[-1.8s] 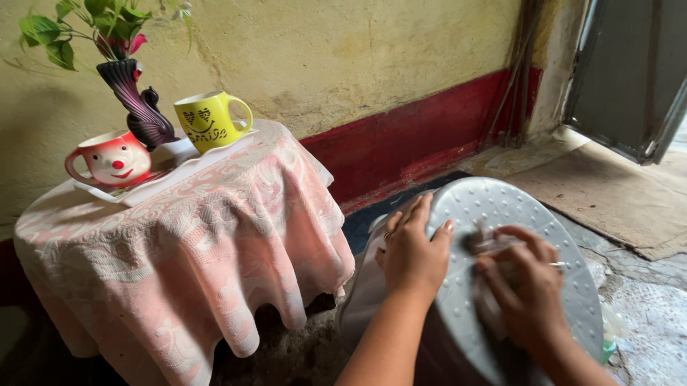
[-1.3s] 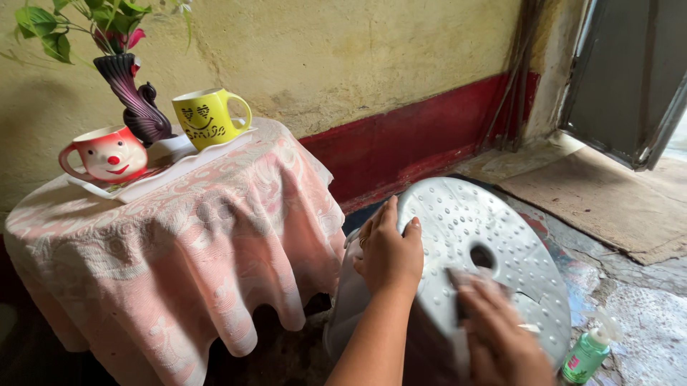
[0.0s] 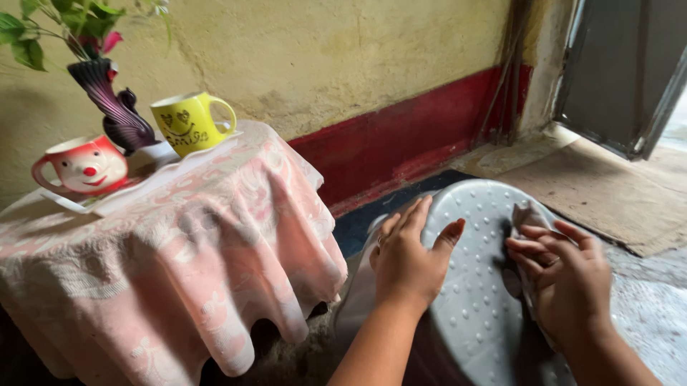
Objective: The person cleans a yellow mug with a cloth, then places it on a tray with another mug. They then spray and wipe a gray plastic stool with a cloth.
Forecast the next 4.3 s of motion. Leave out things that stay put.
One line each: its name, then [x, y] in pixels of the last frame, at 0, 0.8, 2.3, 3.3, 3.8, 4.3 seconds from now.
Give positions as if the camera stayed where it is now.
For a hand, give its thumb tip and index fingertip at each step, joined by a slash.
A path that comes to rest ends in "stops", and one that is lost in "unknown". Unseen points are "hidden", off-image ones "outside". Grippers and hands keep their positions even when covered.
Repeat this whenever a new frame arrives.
gray plastic stool: [472, 287] [474, 290] [433, 312] [435, 283] [415, 286] [414, 283]
beige cleaning cloth: [524, 252] [443, 290] [472, 257] [410, 196] [472, 267] [513, 274]
left hand: [466, 223]/[426, 195] [428, 224]/[400, 201] [431, 298]/[361, 234] [421, 285]/[381, 224] [393, 270]/[344, 230] [388, 268]/[340, 232]
right hand: [545, 241]/[554, 221] [444, 322]/[438, 278] [469, 289]/[474, 265] [434, 210]/[410, 186] [476, 267]/[473, 245] [531, 292]/[517, 252]

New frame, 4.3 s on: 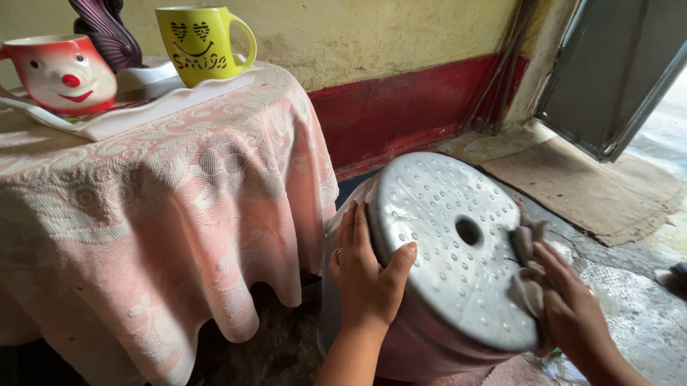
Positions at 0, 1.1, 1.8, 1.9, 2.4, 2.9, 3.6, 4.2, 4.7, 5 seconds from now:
gray plastic stool: [440, 266] [460, 270] [449, 268] [450, 267] [452, 268] [440, 262] [446, 273] [427, 260] [430, 247] [434, 247]
beige cleaning cloth: [528, 268] [402, 246] [538, 237] [525, 255] [509, 258] [522, 262] [556, 256] [535, 244] [530, 254] [526, 260]
left hand: [414, 246]/[356, 203] [416, 248]/[371, 198] [422, 251]/[372, 203] [416, 249]/[368, 205] [410, 250]/[363, 208] [465, 264]/[446, 207] [464, 216]/[414, 211] [385, 231]/[358, 232] [413, 243]/[361, 238] [428, 245]/[362, 238]
right hand: [547, 287]/[534, 245] [429, 264]/[414, 227] [528, 245]/[544, 215] [519, 263]/[526, 239] [508, 276]/[500, 247] [510, 273]/[526, 243] [554, 265]/[564, 232] [536, 273]/[542, 232] [516, 274]/[532, 238] [524, 281]/[527, 245]

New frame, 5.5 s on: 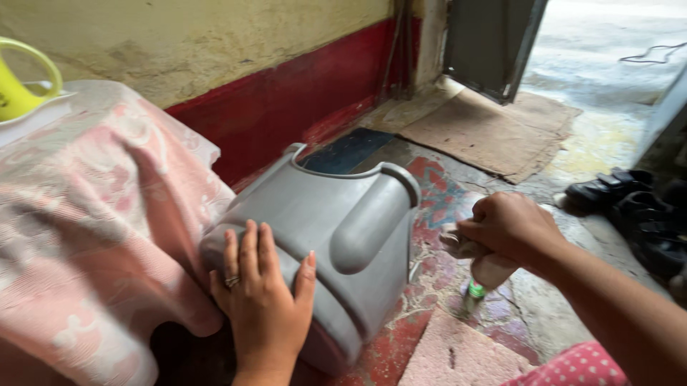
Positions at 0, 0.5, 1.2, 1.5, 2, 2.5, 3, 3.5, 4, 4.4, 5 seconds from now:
gray plastic stool: [317, 249] [323, 247] [315, 252] [318, 251] [319, 248] [316, 249] [313, 247] [317, 248] [317, 247] [322, 249] [366, 241]
beige cleaning cloth: [478, 255] [502, 274] [491, 283] [463, 305] [459, 325] [462, 347] [453, 355] [474, 338] [452, 311] [471, 352] [506, 338]
green spray bottle: [474, 292] [474, 292] [477, 297] [447, 330] [451, 344] [426, 308] [407, 331] [434, 307] [396, 357] [407, 327] [447, 302]
left hand: [313, 259]/[262, 227] [321, 259]/[269, 220] [320, 258]/[264, 223] [322, 259]/[268, 225] [321, 260]/[267, 226] [321, 261]/[267, 227] [315, 261]/[263, 230] [272, 259]/[261, 236] [246, 253]/[213, 257] [240, 252]/[256, 283] [333, 268]/[276, 274]
right hand: [459, 229]/[478, 232] [490, 257]/[502, 230] [465, 252]/[470, 236] [433, 271]/[433, 262] [428, 302]/[424, 278] [411, 300]/[411, 287] [385, 320]/[391, 305] [408, 281]/[421, 258] [379, 368]/[378, 347] [395, 307]/[399, 298] [419, 277]/[430, 276]

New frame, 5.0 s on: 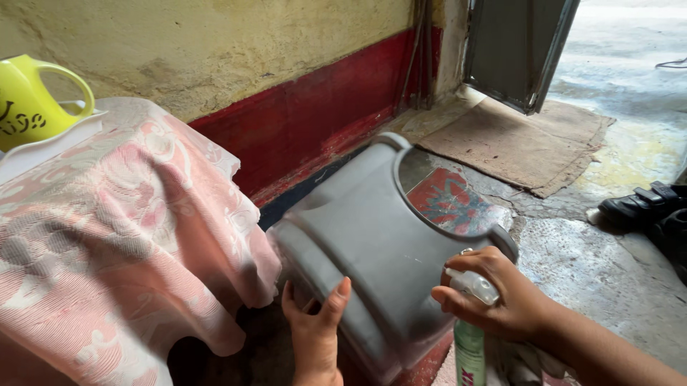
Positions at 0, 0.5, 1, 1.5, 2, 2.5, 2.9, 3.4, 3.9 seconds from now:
gray plastic stool: [381, 255] [383, 245] [351, 241] [352, 240] [343, 261] [351, 267] [344, 280] [337, 286] [337, 285]
beige cleaning cloth: [528, 365] [504, 370] [503, 303] [521, 293] [540, 307] [408, 266] [390, 250] [360, 224] [388, 242]
green spray bottle: [469, 338] [455, 339] [469, 260] [505, 306] [518, 315] stops
left hand: [348, 283]/[291, 286] [315, 284]/[312, 293] [309, 267]/[288, 287] [311, 269]/[288, 290] [320, 268]/[271, 287] [344, 267]/[276, 268] [339, 266]/[282, 248] [346, 260]/[280, 241] [333, 256]/[278, 240]
right hand: [436, 296]/[447, 294] [426, 336]/[439, 325] [467, 252]/[474, 240] [515, 264]/[524, 245] [511, 270]/[542, 252] [419, 246]/[425, 243] [398, 295]/[395, 243] [356, 202]/[342, 181] [373, 247]/[367, 201]

